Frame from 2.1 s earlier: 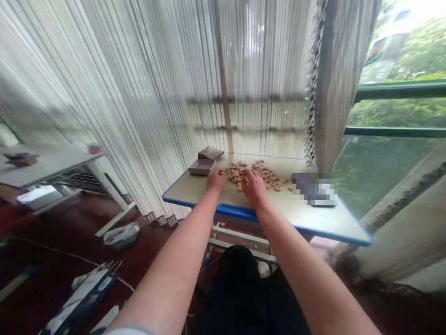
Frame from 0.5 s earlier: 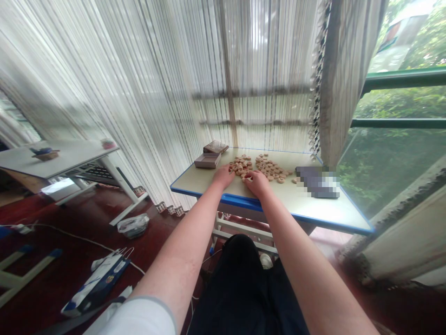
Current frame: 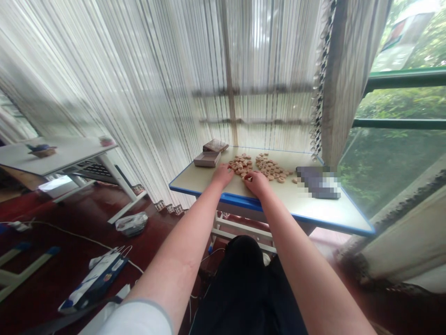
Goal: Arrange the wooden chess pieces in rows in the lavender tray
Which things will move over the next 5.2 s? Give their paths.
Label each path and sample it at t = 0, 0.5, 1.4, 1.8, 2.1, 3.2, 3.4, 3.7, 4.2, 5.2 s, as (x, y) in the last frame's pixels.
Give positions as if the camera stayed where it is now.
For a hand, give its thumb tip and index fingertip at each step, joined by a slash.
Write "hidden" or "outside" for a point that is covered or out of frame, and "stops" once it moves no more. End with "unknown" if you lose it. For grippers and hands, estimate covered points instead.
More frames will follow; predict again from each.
lavender tray: (207, 157) (207, 157) (207, 157) (207, 157) (206, 158) (242, 167) (253, 180) (263, 190) (270, 195) (270, 195)
left hand: (234, 170)/(233, 169) (234, 170)/(233, 169) (198, 153)/(197, 149) (199, 156)/(195, 155) (200, 157)/(199, 155) (230, 176)/(231, 164) (240, 173)/(239, 164) (255, 182)/(256, 178) (258, 178)/(257, 177) (266, 167)/(264, 170)
right hand: (246, 180)/(245, 179) (245, 179)/(245, 179) (223, 157)/(221, 153) (214, 165)/(219, 157) (212, 163)/(215, 159) (256, 174)/(256, 169) (268, 184)/(268, 180) (279, 194)/(281, 195) (275, 174)/(271, 174) (273, 175)/(274, 176)

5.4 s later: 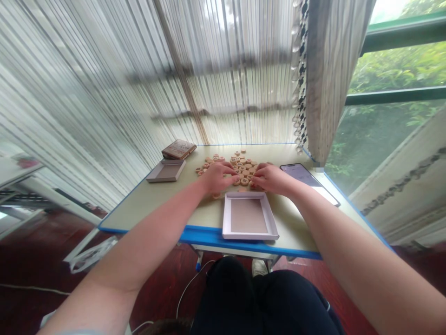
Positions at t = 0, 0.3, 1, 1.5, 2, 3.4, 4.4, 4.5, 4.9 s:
left hand: (239, 178)/(240, 178) (237, 175)/(238, 174) (236, 173)/(235, 173) (236, 176)/(237, 173) (231, 178)/(239, 178) (227, 174)/(225, 173) (225, 168)/(227, 168) stops
right hand: (252, 177)/(254, 185) (261, 170)/(258, 169) (257, 174)/(258, 173) (255, 177)/(259, 175) (254, 177)/(259, 176) (262, 171)/(260, 169) (268, 173)/(267, 172) stops

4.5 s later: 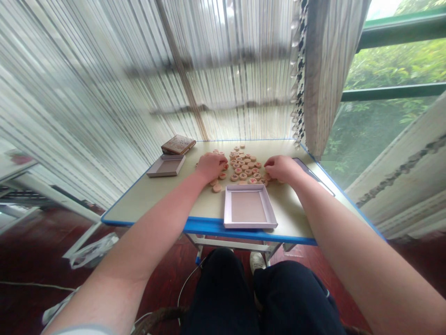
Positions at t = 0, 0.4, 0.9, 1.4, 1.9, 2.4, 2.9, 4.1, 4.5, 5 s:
left hand: (225, 162)/(226, 162) (226, 163)/(226, 163) (228, 164)/(229, 163) (219, 178)/(220, 175) (225, 169)/(226, 170) (223, 169)/(226, 166) (211, 155)/(210, 154) (212, 174)/(209, 172) (212, 165)/(214, 164) (215, 159)/(215, 159)
right hand: (268, 168)/(266, 168) (266, 168)/(264, 166) (270, 165)/(265, 162) (264, 176)/(264, 173) (265, 175)/(258, 171) (254, 169)/(248, 162) (248, 169)/(243, 167) (249, 172)/(247, 167) (250, 167)/(251, 169) (253, 168)/(253, 167)

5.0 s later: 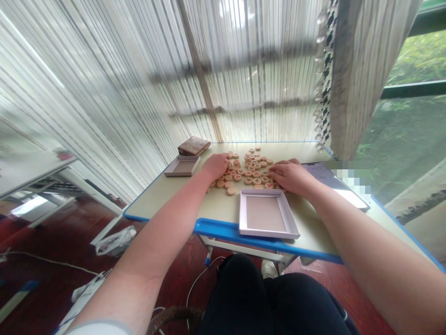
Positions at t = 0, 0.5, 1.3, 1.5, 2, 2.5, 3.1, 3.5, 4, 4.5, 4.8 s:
lavender tray: (267, 214) (267, 214) (265, 212) (262, 203) (268, 202) stops
round wooden chess piece: hidden hidden (236, 164) (237, 163) (248, 179) (248, 186) (246, 184) (245, 183) (247, 186) stops
left hand: (230, 161)/(229, 161) (230, 160)/(235, 158) (235, 166)/(242, 159) (239, 166)/(244, 160) (249, 184)/(253, 175) (250, 189)/(252, 183) (246, 182)/(242, 183) (244, 181)/(243, 183) (228, 158)/(230, 154) unknown
right hand: (270, 172)/(269, 171) (269, 173)/(268, 172) (269, 187)/(266, 189) (268, 182)/(265, 184) (272, 180)/(268, 181) (270, 180)/(265, 179) (251, 189)/(248, 187) (248, 188)/(248, 187) (259, 177)/(258, 174) (264, 170)/(262, 169) (262, 175)/(259, 174)

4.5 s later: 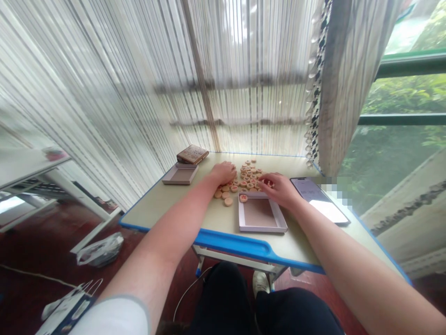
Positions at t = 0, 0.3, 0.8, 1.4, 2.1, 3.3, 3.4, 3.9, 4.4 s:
round wooden chess piece: hidden hidden hidden hidden (260, 186) (251, 203) (251, 204) (246, 201) (245, 202)
round wooden chess piece: hidden hidden hidden hidden (243, 169) (243, 179) (242, 182) (242, 187) (245, 193)
right hand: (260, 183)/(258, 181) (258, 187)/(255, 186) (260, 187)/(257, 187) (256, 191)/(253, 192) (259, 190)/(256, 188) (255, 207)/(256, 199) (254, 205)/(254, 201) (249, 204)/(246, 203) (248, 197)/(245, 194)

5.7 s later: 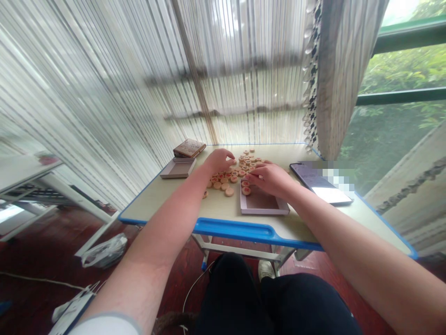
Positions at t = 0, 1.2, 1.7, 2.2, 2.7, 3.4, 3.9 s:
round wooden chess piece: hidden (238, 159) (253, 162) (250, 177) (246, 181) stops
left hand: (235, 162)/(235, 160) (239, 164)/(239, 159) (253, 169)/(257, 160) (240, 165)/(243, 164) (237, 166)/(238, 166) (230, 161)/(231, 162) (230, 166)/(230, 164)
right hand: (247, 176)/(251, 181) (256, 172)/(252, 168) (255, 170)/(253, 163) (252, 181)/(249, 177) (248, 185)/(244, 179) (248, 183)/(247, 181) (262, 169)/(259, 164)

